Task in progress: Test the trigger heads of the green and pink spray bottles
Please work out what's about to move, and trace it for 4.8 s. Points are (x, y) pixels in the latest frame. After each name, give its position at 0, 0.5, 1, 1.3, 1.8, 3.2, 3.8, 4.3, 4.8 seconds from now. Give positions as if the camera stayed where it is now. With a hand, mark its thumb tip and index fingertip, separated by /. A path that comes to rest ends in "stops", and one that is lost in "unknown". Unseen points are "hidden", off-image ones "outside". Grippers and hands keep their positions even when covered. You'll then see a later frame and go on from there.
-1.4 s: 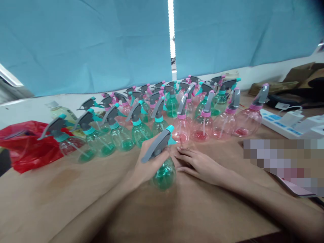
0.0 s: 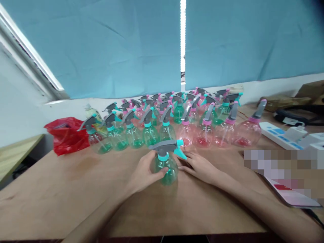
green spray bottle: (165, 165) (88, 174) (80, 157) (77, 149) (81, 146) (79, 141) stops
green spray bottle: (97, 138) (97, 138) (97, 138) (97, 138) (99, 143) (124, 178) (149, 164) (150, 162) (154, 161)
left hand: (167, 167)/(164, 157) (93, 173)/(89, 167) unknown
right hand: (180, 168)/(176, 156) (173, 170)/(173, 164) (101, 159)/(105, 149) (92, 152)/(102, 139) (88, 148)/(102, 134) (115, 190)/(131, 169) (175, 169)/(173, 154) stops

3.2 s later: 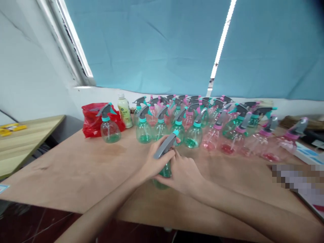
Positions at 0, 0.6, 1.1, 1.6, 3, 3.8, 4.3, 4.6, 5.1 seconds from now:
green spray bottle: (164, 165) (189, 156) (190, 155) stops
left hand: (173, 152)/(179, 140) (195, 145)/(200, 142) (194, 147)/(200, 143) (197, 144)/(201, 136) (196, 146)/(199, 145) (196, 142)/(200, 135) (197, 142)/(201, 136) (196, 144)/(199, 142) (196, 143)/(201, 136)
right hand: (154, 175)/(164, 159) (203, 168)/(199, 154) stops

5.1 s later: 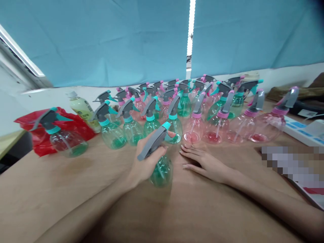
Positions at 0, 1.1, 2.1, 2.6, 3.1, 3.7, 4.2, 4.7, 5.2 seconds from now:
left hand: (165, 147)/(172, 136) (167, 145)/(172, 129) (164, 148)/(171, 142) (168, 146)/(174, 134) (167, 146)/(174, 137) (162, 147)/(167, 146) (162, 147)/(168, 145) (167, 142)/(172, 132) unknown

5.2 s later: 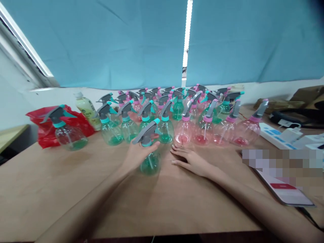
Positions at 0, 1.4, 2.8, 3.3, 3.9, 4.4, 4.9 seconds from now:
green spray bottle: hidden (73, 163) (88, 136) stops
green spray bottle: (110, 128) (110, 128) (110, 128) (110, 131) (105, 137) (93, 170) (107, 178)
right hand: (173, 164)/(169, 151) (172, 164)/(170, 156) (105, 136)/(118, 126) (107, 138)/(117, 126) (103, 146)/(113, 131) (97, 182)/(105, 158) (109, 195)/(119, 166)

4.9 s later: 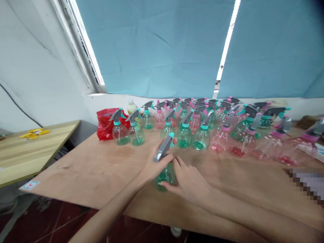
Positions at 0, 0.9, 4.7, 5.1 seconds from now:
green spray bottle: (165, 167) (200, 157) stops
left hand: (172, 155)/(176, 142) (208, 148)/(214, 145) (205, 144)/(209, 141) (206, 144)/(209, 142)
right hand: (163, 182)/(167, 160) (213, 158)/(202, 158) (209, 170)/(204, 164) (209, 169)/(204, 165)

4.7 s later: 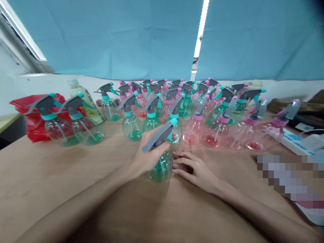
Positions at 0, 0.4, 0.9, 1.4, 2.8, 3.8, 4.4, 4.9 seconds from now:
green spray bottle: (159, 159) (160, 160) (160, 159) (160, 159) (161, 161) (163, 165) stops
left hand: (167, 144)/(173, 141) (168, 144)/(172, 142) (169, 144)/(175, 133) (168, 145)/(176, 134) (181, 152)/(181, 128) (175, 151)/(183, 138) (174, 152)/(180, 147) (172, 152)/(178, 149)

